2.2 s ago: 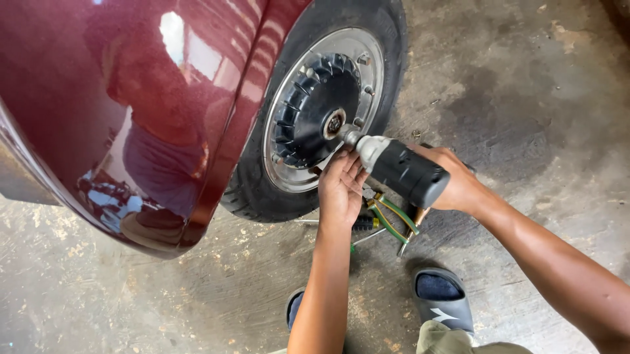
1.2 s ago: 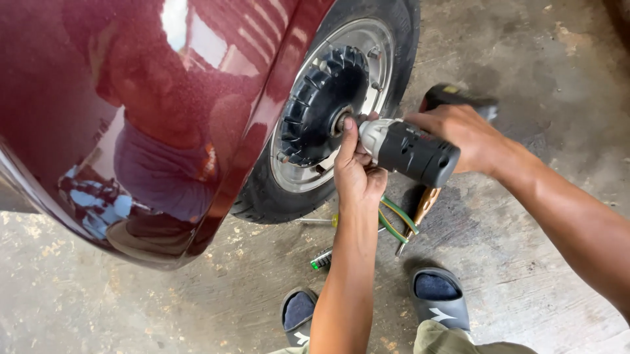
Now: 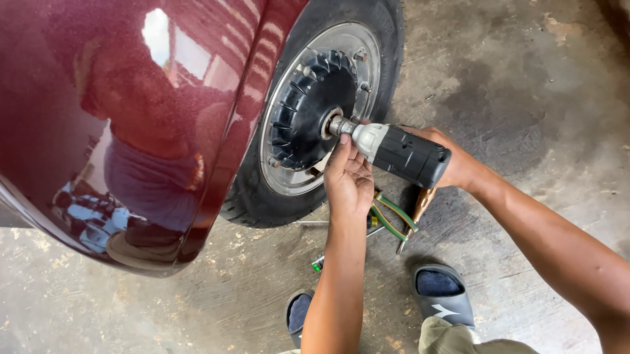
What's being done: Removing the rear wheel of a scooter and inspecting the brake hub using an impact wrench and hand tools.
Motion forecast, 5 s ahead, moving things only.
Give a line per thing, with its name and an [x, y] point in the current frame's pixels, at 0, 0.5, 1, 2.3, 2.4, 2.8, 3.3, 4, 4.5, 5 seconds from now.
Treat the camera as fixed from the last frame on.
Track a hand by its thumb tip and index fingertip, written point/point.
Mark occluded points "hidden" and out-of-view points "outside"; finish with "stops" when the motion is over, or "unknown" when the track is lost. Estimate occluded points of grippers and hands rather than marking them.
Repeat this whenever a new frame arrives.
cordless impact wrench: [406, 154] [398, 156] [399, 157] [439, 179] [450, 183] [481, 164] [523, 150] [402, 162] [395, 166] [413, 171]
left hand: [344, 137]/[352, 126] [338, 140]/[350, 126] [340, 142]/[352, 128] [377, 151]/[381, 143] [385, 152]/[391, 145] [366, 164]/[373, 156] [313, 151]/[315, 140] [250, 174]/[224, 169] [248, 172]/[215, 164] [252, 168]/[213, 164]
right hand: [393, 168]/[392, 153] [398, 169]/[398, 146] [391, 166]/[389, 155] [426, 198]/[431, 184] [435, 196]/[446, 187] [459, 176]/[465, 159] [477, 166]/[482, 142] [373, 175]/[381, 201] [357, 175]/[366, 190] [376, 189]/[380, 205]

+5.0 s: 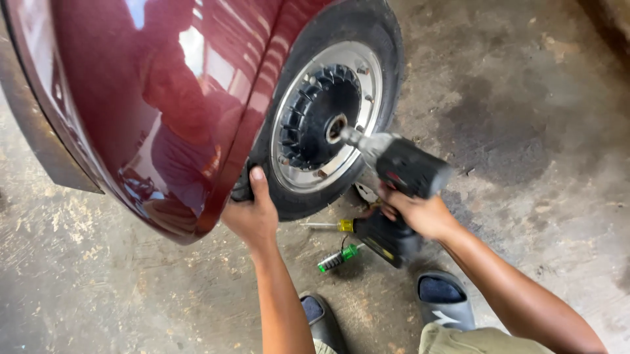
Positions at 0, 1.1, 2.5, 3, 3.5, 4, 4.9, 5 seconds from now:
cordless impact wrench: [406, 169] [483, 213] [585, 200] [574, 184] stops
scooter wheel with black tire and silver rim: [325, 118] [325, 118] [325, 118] [325, 118] [325, 121] [329, 123] [350, 130] [354, 131]
small dark axle nut: hidden [434, 188] hidden [431, 169] stops
left hand: [265, 166]/[231, 162] [423, 186]/[431, 191] [434, 176]/[428, 171] [350, 207]/[348, 185] [279, 158]/[238, 138] [286, 161]/[252, 140] [290, 173]/[263, 163] [300, 173]/[250, 150]
right hand: [377, 189]/[380, 204] [505, 247]/[505, 239] [555, 193]/[553, 187] [497, 263]/[501, 265] [396, 57]/[407, 67] [411, 69]/[396, 86] [435, 83]/[406, 102] [444, 83]/[417, 104]

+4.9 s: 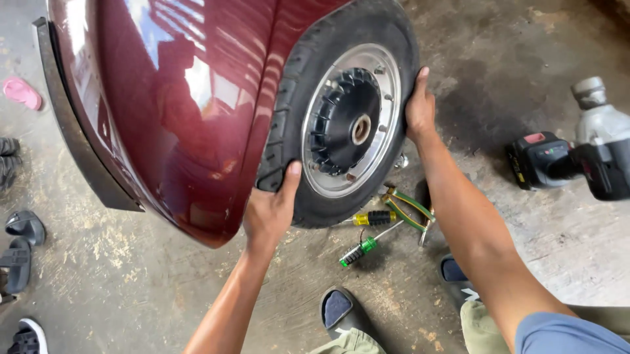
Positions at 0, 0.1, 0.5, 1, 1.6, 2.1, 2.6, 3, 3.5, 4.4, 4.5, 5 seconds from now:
scooter wheel with black tire and silver rim: [349, 122] [353, 123] [373, 134] [385, 177] [264, 278] [203, 293] [197, 253] [222, 244] [208, 254] [231, 254] stops
left hand: [297, 167]/[273, 163] [306, 167]/[260, 153] [328, 195]/[280, 180] [331, 278]/[257, 230] outside/[179, 338] outside/[186, 344] [179, 296]/[167, 290] [196, 275]/[192, 272] [192, 266]/[189, 271] [302, 126]/[286, 117] [305, 124]/[290, 115] [295, 133]/[284, 126]
right hand: [426, 66]/[402, 89] [435, 65]/[414, 89] [472, 66]/[450, 86] [492, 116]/[460, 96] [390, 155]/[366, 138] [257, 215]/[252, 196] [230, 178]/[247, 167] [252, 185]/[274, 175] [261, 193]/[273, 176] [351, 94]/[351, 88] stops

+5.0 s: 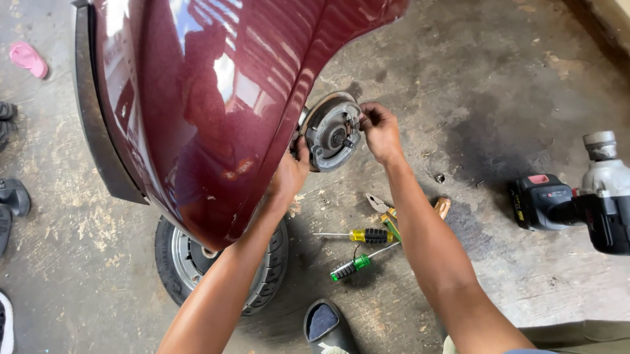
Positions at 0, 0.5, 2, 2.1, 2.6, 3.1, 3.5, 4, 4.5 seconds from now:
left hand: [299, 143]/[289, 134] [299, 154]/[299, 146] [311, 118]/[296, 109] [307, 123]/[302, 117] [312, 122]/[293, 113] [311, 125]/[303, 129] [309, 116]/[309, 109] [303, 124]/[280, 108] [292, 128]/[276, 116]
right hand: [357, 115]/[356, 110] [357, 112]/[355, 109] [360, 122]/[360, 123] stops

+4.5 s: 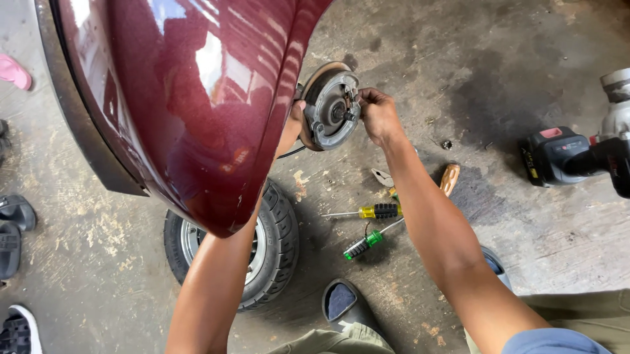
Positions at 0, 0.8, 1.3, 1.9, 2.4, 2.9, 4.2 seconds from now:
left hand: [286, 108]/[268, 98] [285, 132]/[275, 121] [265, 145]/[263, 121] [273, 139]/[269, 128] [311, 129]/[313, 116] [393, 165]/[401, 165] [346, 189]/[342, 186]
right hand: [355, 98]/[352, 98] [381, 98]/[370, 109] [350, 114]/[355, 114] [403, 97]/[390, 97] [470, 111]/[461, 102] [430, 191]/[434, 182] [349, 113]/[361, 115]

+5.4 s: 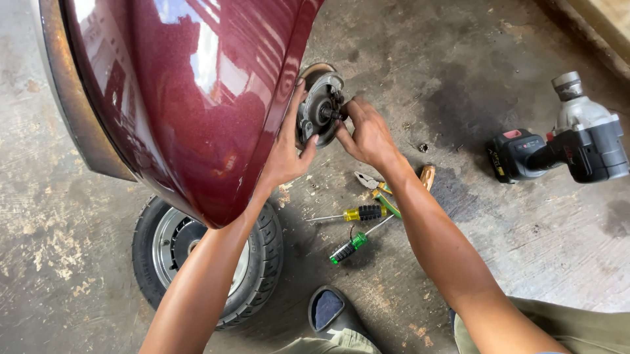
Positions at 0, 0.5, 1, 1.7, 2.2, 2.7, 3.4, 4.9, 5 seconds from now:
left hand: [317, 139]/[307, 88] [319, 130]/[314, 87] [282, 129]/[279, 118] [298, 136]/[299, 127] [276, 133]/[260, 117] [259, 147]/[250, 132] [230, 195]/[230, 186] [325, 176]/[332, 169] [327, 166]/[332, 158]
right hand: [335, 121]/[343, 117] [336, 119]/[346, 123] [379, 125]/[371, 108] [384, 122]/[373, 113] [314, 130]/[312, 123] [319, 128]/[315, 124] [349, 134]/[332, 124] [349, 122]/[346, 111] [350, 127]/[345, 115]

